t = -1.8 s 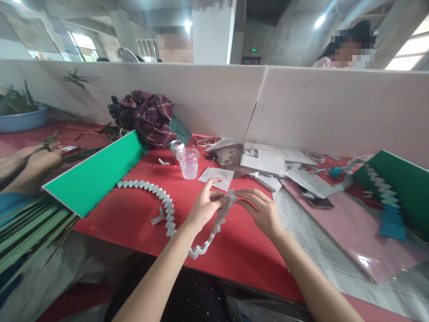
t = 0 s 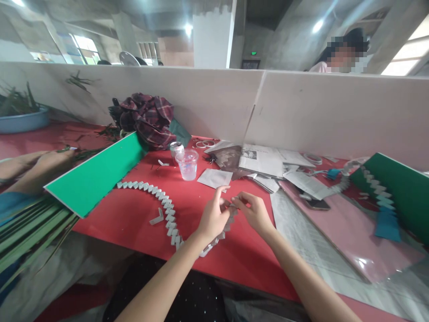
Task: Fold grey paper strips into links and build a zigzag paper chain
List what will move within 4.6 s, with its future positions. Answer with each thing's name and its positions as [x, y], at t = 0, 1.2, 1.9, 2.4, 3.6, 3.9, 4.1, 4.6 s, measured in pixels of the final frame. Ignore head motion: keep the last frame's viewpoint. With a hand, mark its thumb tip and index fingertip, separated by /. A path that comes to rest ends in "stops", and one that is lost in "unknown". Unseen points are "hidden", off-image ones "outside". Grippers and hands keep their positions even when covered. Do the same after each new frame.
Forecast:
grey piece of paper: [215, 178] [215, 178] [215, 178] [215, 178] [229, 179] [299, 212] [302, 244] [307, 283]
left hand: [235, 206]/[232, 189] [237, 209]/[235, 191] [240, 219]/[235, 197] [240, 222]/[239, 218] [236, 227]/[248, 211] [226, 215]/[237, 200] [256, 233]/[263, 204] [290, 305]/[298, 286]
right hand: [234, 198]/[237, 208] [236, 197]/[237, 205] [240, 194]/[241, 203] [241, 197]/[244, 203] [244, 184]/[239, 181] [324, 222]/[316, 220] [335, 254]/[323, 250] [332, 319]/[318, 286]

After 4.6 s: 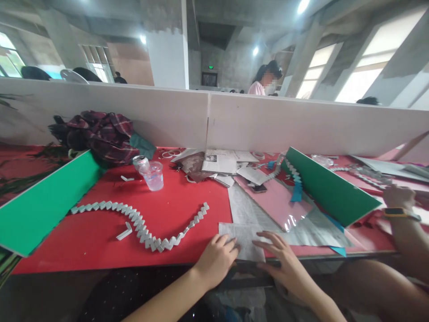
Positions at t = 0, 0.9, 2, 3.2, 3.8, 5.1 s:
grey piece of paper: [242, 241] [239, 234] [240, 234] [241, 232] [240, 234] [236, 247]
left hand: [237, 262]/[242, 248] [221, 233]/[226, 223] [242, 258]/[234, 235] [239, 263]/[235, 235] [233, 259]/[226, 234] [223, 245]/[222, 251]
right hand: [260, 260]/[253, 243] [254, 233]/[254, 234] [253, 230]/[256, 233] [234, 267]/[234, 242] [251, 265]/[250, 242] [251, 249]/[249, 251]

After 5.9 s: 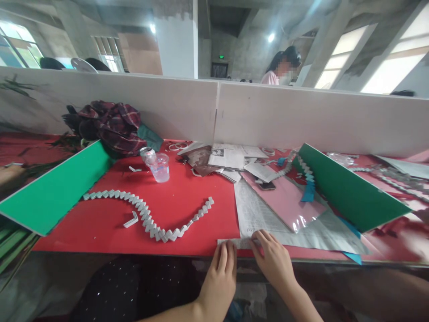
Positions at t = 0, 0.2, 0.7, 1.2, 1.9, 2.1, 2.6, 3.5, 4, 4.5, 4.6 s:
left hand: [235, 270]/[236, 250] [235, 269]/[236, 249] [236, 267]/[235, 248] [233, 266]/[233, 247] [231, 256]/[233, 258] [232, 253]/[232, 256] [230, 243]/[228, 247] [225, 239]/[226, 243] [229, 249]/[230, 254] [229, 261]/[234, 247] [229, 262]/[235, 245]
right hand: [253, 239]/[253, 243] [252, 240]/[253, 243] [253, 239]/[254, 239] [252, 265]/[246, 244] [255, 260]/[249, 255] [257, 259]/[251, 257] [257, 252]/[253, 255] [256, 245]/[252, 250] [255, 244]/[252, 249] [250, 266]/[234, 245] [248, 270]/[233, 246]

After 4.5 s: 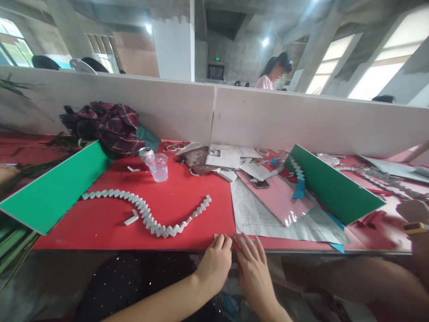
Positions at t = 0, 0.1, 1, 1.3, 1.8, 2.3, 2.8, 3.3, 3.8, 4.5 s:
grey piece of paper: [235, 238] [235, 238] [238, 246] [223, 220] [209, 198] [207, 202] [204, 198] [203, 191] [193, 186] [194, 185]
left hand: [227, 253]/[231, 240] [226, 254]/[232, 239] [227, 245]/[225, 239] [225, 225]/[228, 227] [205, 231]/[206, 233] [209, 205]/[210, 205] [206, 201]/[206, 197] [203, 195]/[204, 195] [191, 185]/[190, 185] [192, 186]/[189, 183]
right hand: [245, 257]/[231, 238] [243, 260]/[230, 239] [261, 252]/[251, 248] [229, 197]/[226, 197] [214, 179]/[216, 178] [207, 182]/[209, 182] [209, 186]/[201, 183] [209, 183]/[207, 181] [201, 190]/[197, 190] [202, 189]/[200, 189]

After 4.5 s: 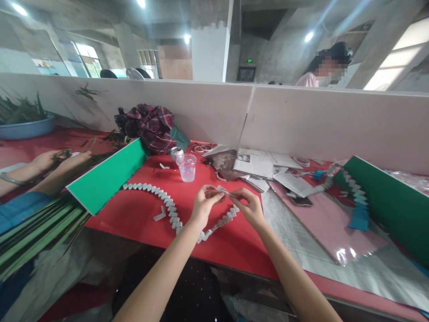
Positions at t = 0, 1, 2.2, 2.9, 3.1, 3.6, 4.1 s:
grey piece of paper: [224, 191] [226, 191] [226, 194] [222, 197] [229, 206] [222, 206] [222, 192]
left hand: [223, 193]/[219, 189] [222, 193]/[224, 188] [224, 194]/[224, 196] [222, 197]/[225, 192] [231, 212]/[234, 219] [224, 204]/[230, 209] [220, 189]/[224, 183]
right hand: [233, 197]/[230, 197] [235, 196]/[233, 193] [237, 195]/[233, 195] [237, 194]/[235, 194] [239, 193]/[237, 194] [233, 202]/[234, 205] [230, 199]/[230, 199]

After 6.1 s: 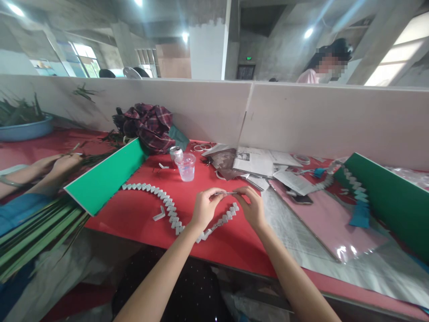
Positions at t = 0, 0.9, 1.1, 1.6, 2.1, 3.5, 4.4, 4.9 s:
left hand: [226, 193]/[228, 193] [220, 191]/[223, 187] [221, 192]/[225, 192] [223, 195]/[222, 200] [221, 193]/[220, 200] [223, 192]/[224, 192] [220, 192]/[222, 194] [222, 192]/[221, 198]
right hand: [235, 194]/[233, 195] [242, 192]/[239, 193] [244, 191]/[240, 192] [242, 191]/[239, 192] stops

